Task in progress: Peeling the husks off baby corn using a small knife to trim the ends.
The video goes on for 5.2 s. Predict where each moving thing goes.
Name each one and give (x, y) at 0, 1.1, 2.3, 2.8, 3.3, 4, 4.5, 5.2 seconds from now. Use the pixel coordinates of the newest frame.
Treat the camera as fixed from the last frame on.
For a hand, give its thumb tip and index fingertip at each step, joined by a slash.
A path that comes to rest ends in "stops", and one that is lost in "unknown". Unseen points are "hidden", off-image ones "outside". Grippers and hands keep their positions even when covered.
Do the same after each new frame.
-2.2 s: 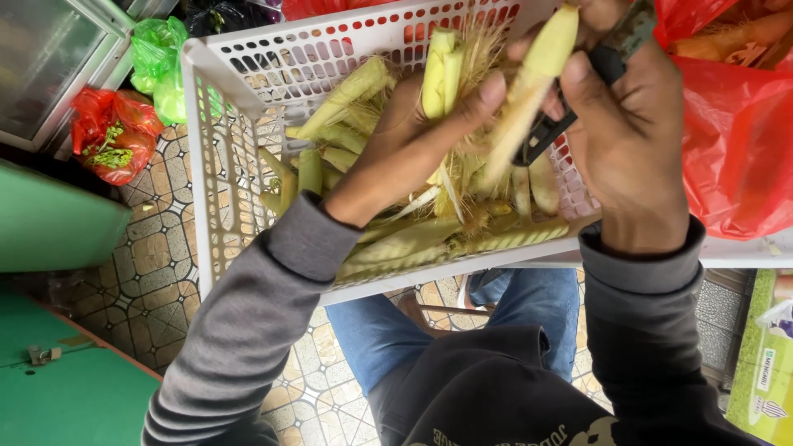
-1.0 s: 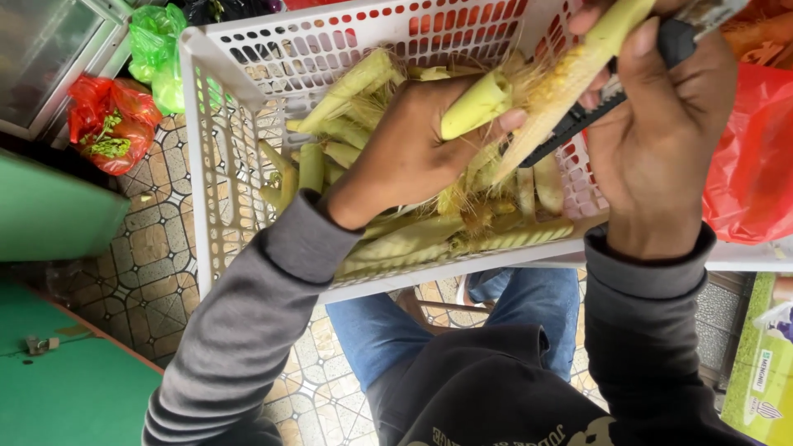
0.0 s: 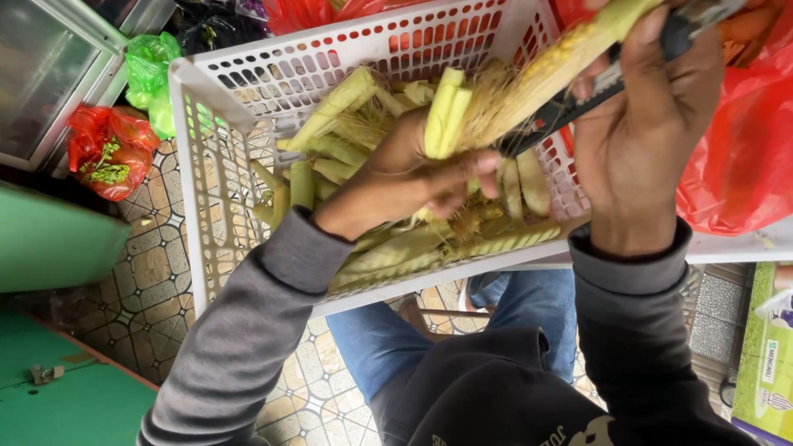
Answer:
black utility knife: (619, 77) (648, 87) outside hidden hidden (631, 138) (575, 174) (519, 181)
baby corn ear: (551, 72) (615, 58) hidden hidden hidden hidden hidden hidden
baby corn ear: hidden hidden hidden hidden hidden hidden (400, 66) (461, 130)
corn husk with silk: (449, 114) (397, 76) hidden hidden hidden hidden hidden hidden
left hand: (491, 168)/(488, 163) (444, 87)/(455, 93) (364, 198)/(349, 165) (321, 200)/(296, 168) (386, 114)/(375, 97) (477, 118)/(453, 105) (371, 3)/(445, 30) (473, 172)/(470, 112)
right hand: (647, 20)/outside (735, 24)/(700, 20) outside unknown

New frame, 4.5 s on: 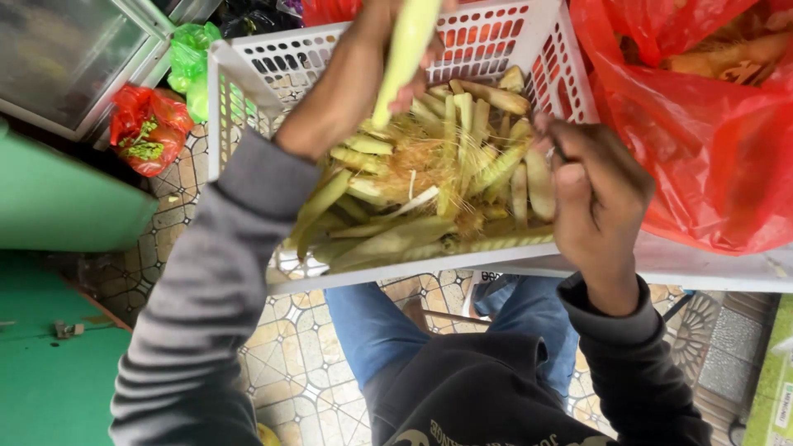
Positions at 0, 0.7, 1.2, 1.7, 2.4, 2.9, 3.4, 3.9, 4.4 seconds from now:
black utility knife: (558, 159) (508, 164) (505, 168) (507, 171) (518, 170) (520, 174) (511, 174) (517, 168) (523, 170)
baby corn ear: (406, 50) (456, 111) (462, 123) (462, 132) (469, 123) stops
left hand: outside/(451, 20) (464, 150)/(466, 95) (464, 160)/(457, 105) (461, 165)/(462, 101) (473, 160)/(463, 85) (471, 152)/(472, 98) (477, 158)/(463, 95) (487, 164)/(467, 98) (478, 162)/(462, 97)
right hand: (565, 169)/(542, 126) (501, 163)/(509, 145) (502, 167)/(510, 149) (500, 171)/(502, 156) (509, 168)/(515, 152) (516, 171)/(520, 155) (509, 168)/(515, 159) (507, 164)/(513, 147) (514, 168)/(521, 151)

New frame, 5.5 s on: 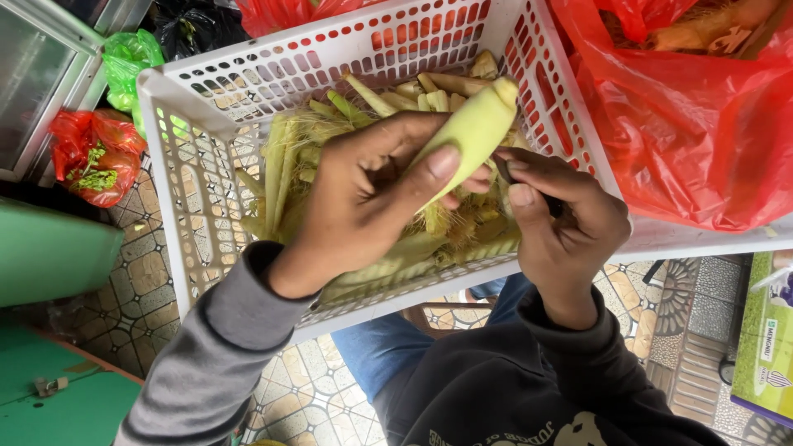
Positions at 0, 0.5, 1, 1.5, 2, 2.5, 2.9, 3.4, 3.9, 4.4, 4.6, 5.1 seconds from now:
black utility knife: (535, 192) (534, 196) (530, 184) (526, 175) (529, 190) (517, 192) (517, 192) (528, 202) (491, 180) (480, 180) (484, 183) (466, 171)
baby corn ear: (468, 139) (465, 151) (465, 135) (456, 144) (468, 140) (451, 148) (447, 148) (346, 84) (403, 116) (399, 115) (399, 113) (354, 93)
left hand: (457, 172)/(472, 137) (475, 197)/(464, 131) (471, 177)/(462, 128) (429, 141)/(474, 153) (442, 152)/(462, 142) (461, 191)/(450, 130) (459, 195)/(464, 157) (315, 82)/(388, 94) (408, 149)/(416, 98) (406, 148)/(408, 97) (408, 147)/(408, 97) (369, 124)/(366, 73)
right hand: (516, 188)/(518, 168) (522, 196)/(521, 170) (551, 183)/(544, 175) (535, 179)/(529, 164) (508, 181)/(509, 162) (497, 185)/(498, 168) (494, 182)/(493, 165) (519, 205)/(513, 181) (467, 148)/(457, 131) (458, 149)/(447, 128) (455, 149)/(446, 124) (439, 149)/(435, 130)

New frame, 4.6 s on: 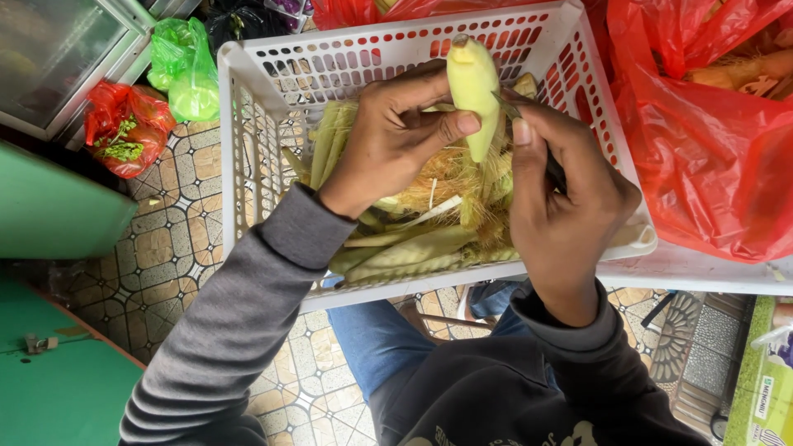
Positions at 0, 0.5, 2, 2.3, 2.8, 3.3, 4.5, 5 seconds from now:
black utility knife: (548, 161) (527, 153) (600, 113) (603, 113) (615, 114) (606, 109) (672, 112) (624, 128)
baby corn ear: (476, 94) (447, 66) (513, 124) (522, 128) (538, 102) (519, 88) (591, 80) (555, 110)
corn husk with silk: hidden hidden hidden hidden (491, 103) (454, 58) (424, 84) (468, 142)
left hand: (479, 125)/(485, 82) (455, 95)/(460, 51) (493, 152)/(501, 104) (481, 141)/(506, 119) (492, 120)/(508, 108) (465, 69)/(475, 50) (457, 116)/(470, 109) (506, 142)/(499, 118)
right hand: (526, 128)/(522, 105) (505, 131)/(506, 113) (545, 99)/(560, 87) (549, 102)/(558, 91) (578, 98)/(585, 45) (555, 88)/(561, 47) (639, 88)/(662, 32) (579, 120)/(598, 67)

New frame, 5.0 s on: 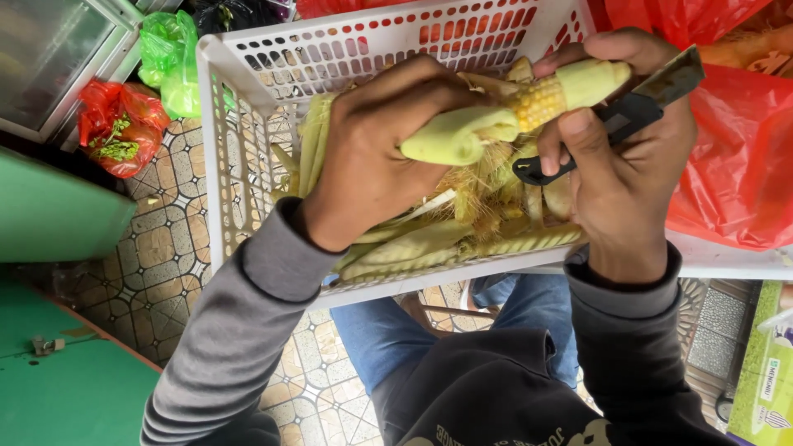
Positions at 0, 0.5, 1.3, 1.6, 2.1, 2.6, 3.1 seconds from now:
black utility knife: (622, 116) (602, 124) outside outside outside (748, 293) (704, 258)
baby corn ear: (548, 99) (535, 106) outside outside hidden hidden hidden
corn husk with silk: (456, 136) (460, 143) (396, 184) hidden hidden hidden hidden
left hand: (496, 135)/(488, 109) (495, 143)/(494, 106) (436, 165)/(412, 161) (415, 147)/(396, 124) (384, 161)/(381, 111) (413, 103)/(381, 122) (364, 81)/(375, 43)
right hand: (572, 109)/(593, 50) (550, 117)/(572, 59) outside outside unknown

